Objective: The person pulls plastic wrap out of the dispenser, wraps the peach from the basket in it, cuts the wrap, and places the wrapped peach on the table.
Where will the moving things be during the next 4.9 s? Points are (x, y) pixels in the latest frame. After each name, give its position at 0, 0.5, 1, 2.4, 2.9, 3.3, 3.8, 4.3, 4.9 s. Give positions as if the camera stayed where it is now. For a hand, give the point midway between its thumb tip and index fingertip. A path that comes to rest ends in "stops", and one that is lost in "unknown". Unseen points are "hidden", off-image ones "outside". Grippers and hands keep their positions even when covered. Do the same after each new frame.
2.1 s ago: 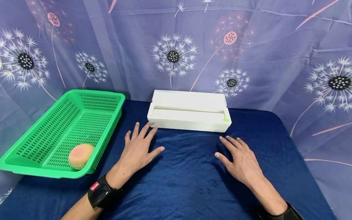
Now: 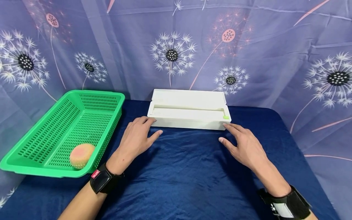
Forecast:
left hand: (160, 127) (163, 120) (162, 112) (165, 112) (164, 112) (164, 113) (163, 112) stops
right hand: (224, 132) (221, 122) (219, 115) (220, 116) (220, 115) (220, 114) (220, 114) stops

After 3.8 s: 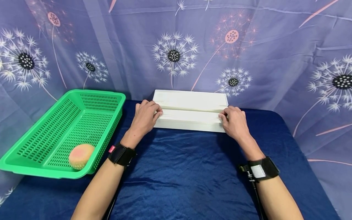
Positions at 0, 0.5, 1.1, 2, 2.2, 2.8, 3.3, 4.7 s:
left hand: (164, 113) (164, 112) (163, 111) (162, 109) (162, 109) (162, 108) (162, 107) (161, 104)
right hand: (222, 116) (222, 115) (223, 113) (224, 111) (224, 111) (225, 110) (226, 109) (228, 106)

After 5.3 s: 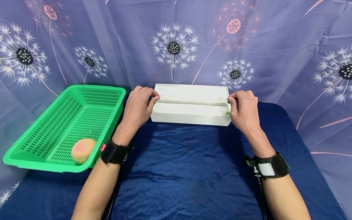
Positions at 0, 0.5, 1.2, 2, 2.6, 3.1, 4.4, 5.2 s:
left hand: (161, 97) (160, 96) (160, 95) (159, 93) (159, 92) (158, 91) (157, 89) (156, 89)
right hand: (231, 98) (232, 98) (233, 97) (235, 95) (236, 94) (237, 94) (240, 93) (242, 92)

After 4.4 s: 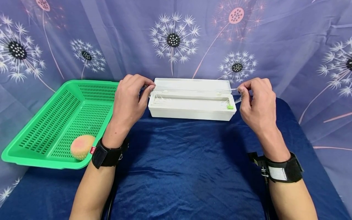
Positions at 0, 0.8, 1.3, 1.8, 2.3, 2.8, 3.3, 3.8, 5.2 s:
right hand: (243, 87) (245, 87) (246, 86) (247, 85) (249, 85) (250, 85) (252, 85) (253, 85) (256, 85)

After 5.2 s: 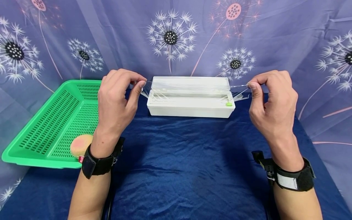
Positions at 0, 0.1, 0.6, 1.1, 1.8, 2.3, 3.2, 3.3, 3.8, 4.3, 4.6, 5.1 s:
clear plastic wrap: (195, 91) (195, 91) (195, 91) (195, 91) (195, 93) (195, 96) (193, 112) (192, 116) (191, 128) (190, 135) (190, 138) (189, 138)
left hand: (146, 80) (146, 80) (145, 80) (144, 80) (144, 82) (143, 87) (143, 116) (143, 120) (145, 145) (148, 163) (150, 167) (152, 168)
right hand: (253, 82) (254, 82) (256, 81) (257, 82) (258, 84) (258, 88) (255, 120) (253, 125) (242, 146) (233, 157) (229, 164) (230, 166)

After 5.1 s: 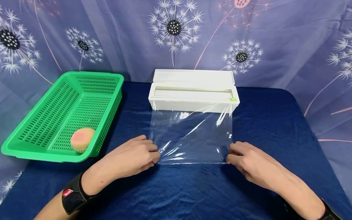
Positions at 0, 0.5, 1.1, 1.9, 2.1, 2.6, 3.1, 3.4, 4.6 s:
left hand: (154, 164) (156, 164) (155, 165) (152, 170) (151, 170) (150, 166) (135, 138) (119, 132) (85, 131)
right hand: (234, 164) (234, 165) (232, 165) (234, 171) (233, 172) (235, 173) stops

